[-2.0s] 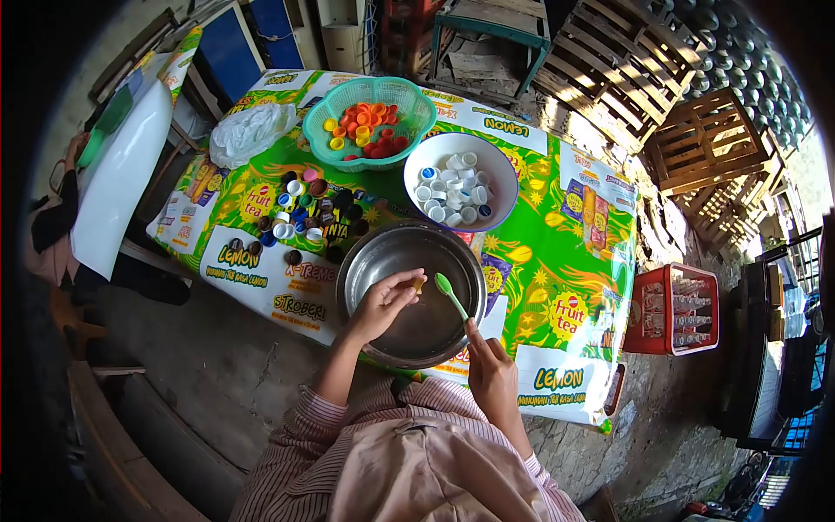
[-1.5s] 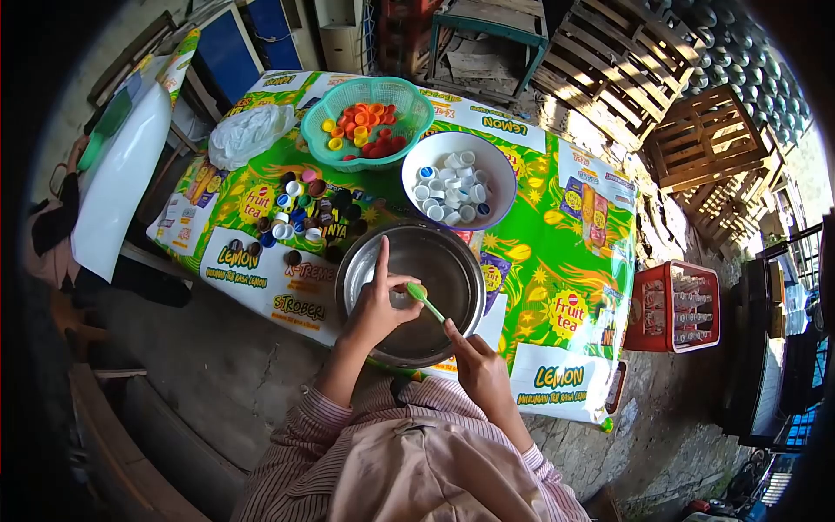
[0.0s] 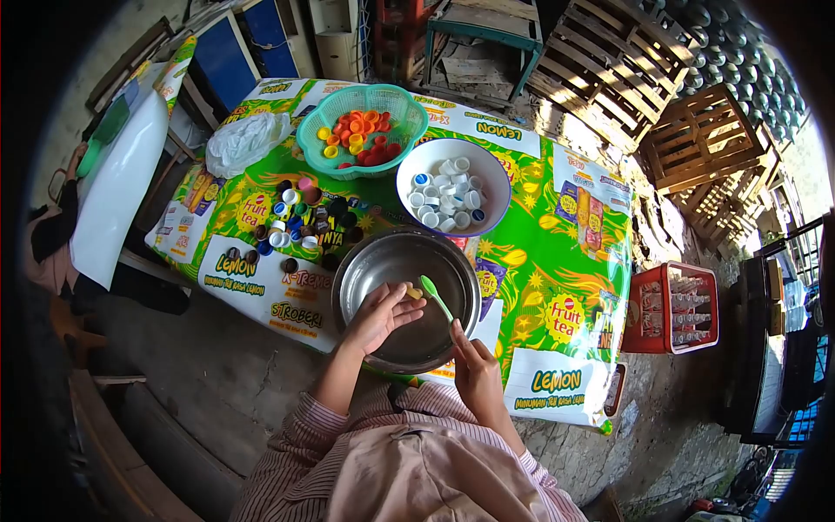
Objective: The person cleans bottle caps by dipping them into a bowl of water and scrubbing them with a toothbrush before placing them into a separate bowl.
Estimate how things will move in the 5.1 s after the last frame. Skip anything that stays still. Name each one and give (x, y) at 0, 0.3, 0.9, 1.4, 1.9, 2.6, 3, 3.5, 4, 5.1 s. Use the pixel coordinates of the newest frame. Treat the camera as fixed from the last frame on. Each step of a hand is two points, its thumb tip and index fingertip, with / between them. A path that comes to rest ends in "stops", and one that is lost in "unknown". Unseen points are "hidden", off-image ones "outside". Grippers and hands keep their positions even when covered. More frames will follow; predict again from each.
green toothbrush: (440, 301) (441, 301) (462, 303) (450, 312) (443, 320) (453, 317) (444, 311) (446, 312) (460, 310) (433, 308)
gold bottle cap: (414, 294) (409, 294) (409, 297) (406, 317) (387, 265) (272, 224) (278, 223) (288, 223) (394, 294) (412, 296)
left hand: (399, 285)/(412, 288) (392, 284)/(412, 292) (413, 308)/(416, 287) (406, 328)/(411, 307) (396, 273)/(392, 256) (276, 221)/(275, 212) (282, 230)/(275, 214) (282, 218)/(285, 213) (396, 304)/(404, 265) (417, 310)/(387, 256)
right hand: (456, 353)/(454, 322) (453, 354)/(454, 324) (478, 355)/(477, 323) (471, 360)/(467, 330) (466, 365)/(461, 337) (471, 357)/(467, 332) (466, 354)/(461, 326) (465, 356)/(462, 328) (477, 356)/(477, 328) (461, 354)/(452, 324)

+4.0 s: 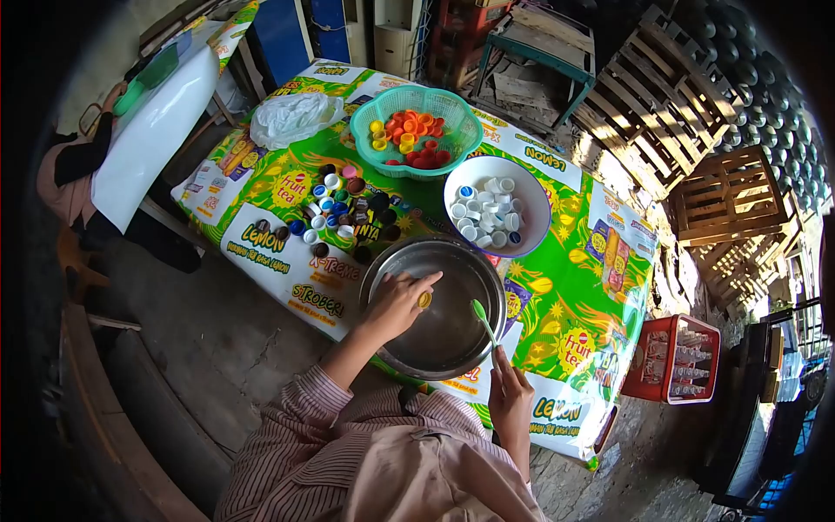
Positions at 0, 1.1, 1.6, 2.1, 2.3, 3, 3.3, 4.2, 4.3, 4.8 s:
green toothbrush: (487, 326) (460, 320) (462, 317) (476, 312) (476, 314) (457, 321) (457, 321) (460, 318) (472, 311) (469, 306)
gold bottle cap: (424, 299) (441, 304) (441, 302) (438, 299) (432, 296) (439, 301) (436, 302) (439, 290) (437, 294) (442, 302)
left hand: (423, 309)/(439, 272) (444, 319)/(425, 261) (445, 317)/(426, 254) (443, 314)/(424, 255) (436, 309)/(422, 253) (442, 313)/(416, 247) (438, 312)/(418, 249) (427, 289)/(446, 290) (427, 289)/(446, 292) (434, 296)/(446, 298)
right hand: (494, 373)/(499, 347) (478, 369)/(476, 338) (478, 368)/(476, 336) (488, 365)/(489, 334) (484, 366)/(490, 337) (480, 370)/(477, 340) (477, 371)/(472, 342) (472, 369)/(475, 339) (479, 365)/(485, 334) (477, 359)/(481, 329)

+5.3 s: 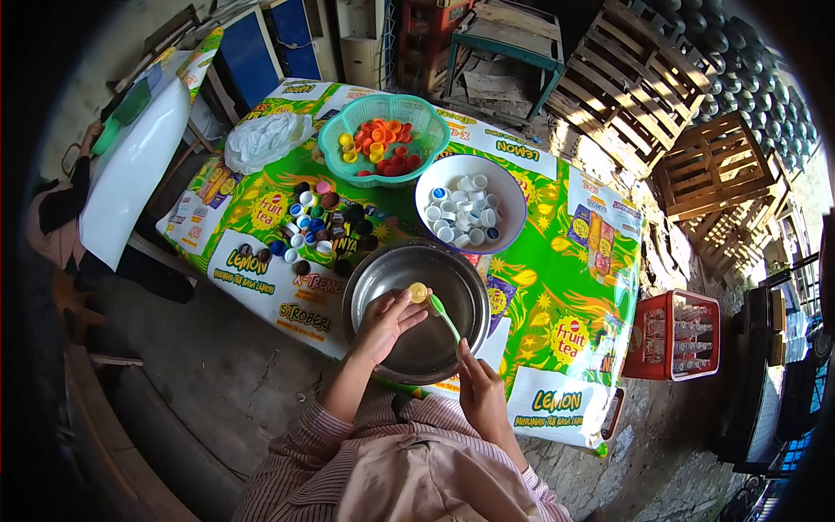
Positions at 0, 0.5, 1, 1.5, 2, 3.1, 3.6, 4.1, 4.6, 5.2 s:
green toothbrush: (447, 321) (429, 316) (455, 325) (446, 324) (438, 320) (421, 328) (413, 339) (463, 321) (486, 337) (480, 336)
gold bottle cap: (416, 292) (415, 289) (422, 319) (425, 317) (426, 310) (361, 158) stops
reddish-brown bottle cap: (330, 200) (330, 200) (330, 200) (330, 200) (330, 200) (330, 200) (346, 226) (372, 265) (422, 324) (424, 319)
left hand: (405, 293)/(418, 293) (398, 290)/(420, 286) (415, 328)/(410, 321) (413, 326)/(410, 320) (411, 313)/(412, 305) (336, 219)/(338, 206) (330, 200)/(328, 195) (363, 281)/(363, 262) (417, 336)/(434, 277) (421, 335)/(423, 273)
right hand: (460, 369)/(464, 339) (452, 363)/(447, 335) (474, 376)/(473, 345) (464, 371)/(461, 341) (446, 369)/(449, 340) (426, 376)/(431, 347) (408, 385)/(419, 359) (461, 370)/(472, 343) (489, 386)/(496, 361) (483, 383)/(492, 355)

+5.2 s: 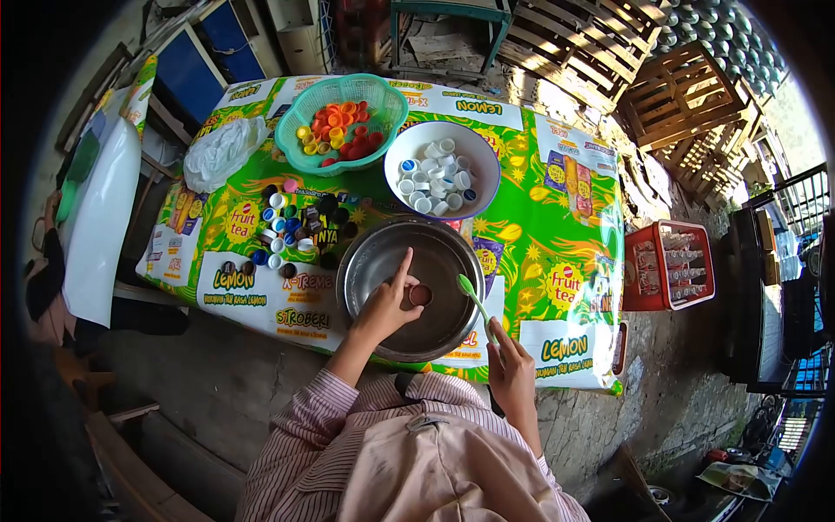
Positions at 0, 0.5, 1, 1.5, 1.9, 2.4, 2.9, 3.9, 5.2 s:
green toothbrush: (478, 301) (439, 306) (450, 300) (445, 299) (432, 305) (434, 296) (462, 297) (448, 291) (437, 286)
left hand: (420, 311)/(408, 249) (422, 303)/(383, 236) (424, 304)/(386, 231) (420, 302)/(374, 227) (416, 300)/(371, 224) (417, 302)/(378, 225) (409, 300)/(383, 229) (401, 279)/(421, 284) (394, 280)/(418, 284)
right hand: (490, 346)/(494, 318) (464, 347)/(458, 316) (478, 343)/(468, 314) (477, 341)/(468, 311) (464, 347)/(452, 317) (467, 341)/(457, 311) (485, 342)/(480, 314) (462, 341)/(460, 311) (454, 337)/(455, 305)

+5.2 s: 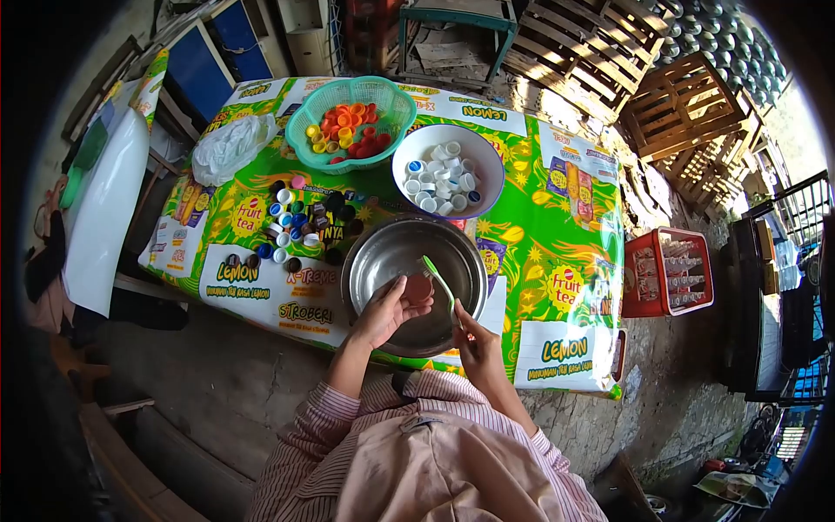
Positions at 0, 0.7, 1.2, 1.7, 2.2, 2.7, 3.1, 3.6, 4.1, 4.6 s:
green toothbrush: (441, 282) (443, 286) (446, 283) (445, 289) (443, 292) (447, 293) (450, 299) (453, 289) (447, 301) (439, 300)
reddish-brown bottle cap: (417, 287) (409, 282) (416, 280) (409, 277) (407, 276) (412, 287) (417, 299) (415, 282) (374, 206) (340, 141)
left hand: (399, 275)/(422, 280) (394, 264)/(417, 276) (417, 287)/(419, 276) (404, 273)/(404, 261) (406, 270)/(403, 255) (424, 294)/(413, 264) (421, 309)/(416, 255) (418, 293)/(415, 241) (411, 299)/(415, 291) (335, 149)/(334, 139)
right hand: (457, 332)/(458, 301) (458, 338)/(458, 306) (459, 336)/(460, 306) (458, 338)/(460, 306) (459, 339)/(460, 308) (466, 342)/(466, 309) (472, 340)/(468, 311) (476, 336)/(474, 304) (468, 343)/(468, 315) (450, 344)/(453, 316)

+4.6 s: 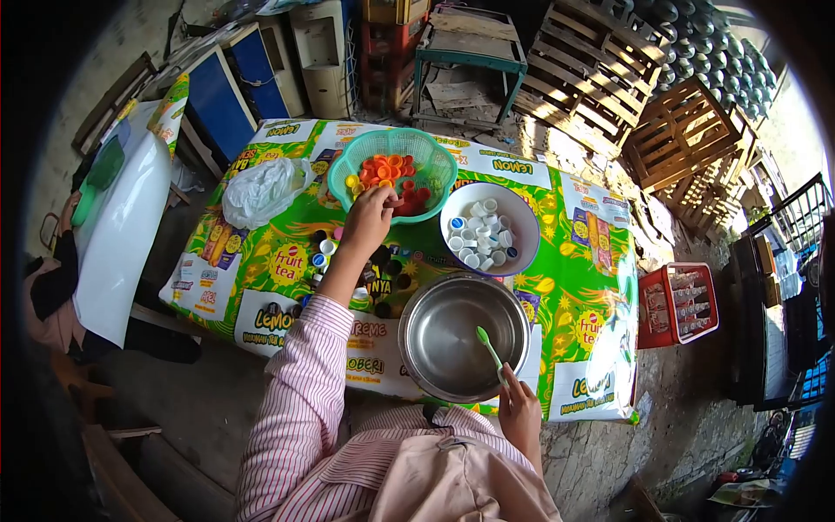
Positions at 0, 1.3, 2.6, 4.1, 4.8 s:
green toothbrush: (492, 351) (514, 348) (515, 349) (494, 351) (495, 349)
dark brown bottle cap: (403, 281) (466, 343) (466, 345) (473, 337) (474, 335)
left hand: (391, 208)/(391, 199) (461, 353)/(469, 335) (463, 355)/(468, 338) (459, 338)/(472, 327) (460, 333)/(471, 322)
right hand: (502, 389)/(506, 365) (522, 387)/(528, 363) (529, 387)/(533, 362) (511, 387)/(511, 363) (511, 384)/(512, 360)

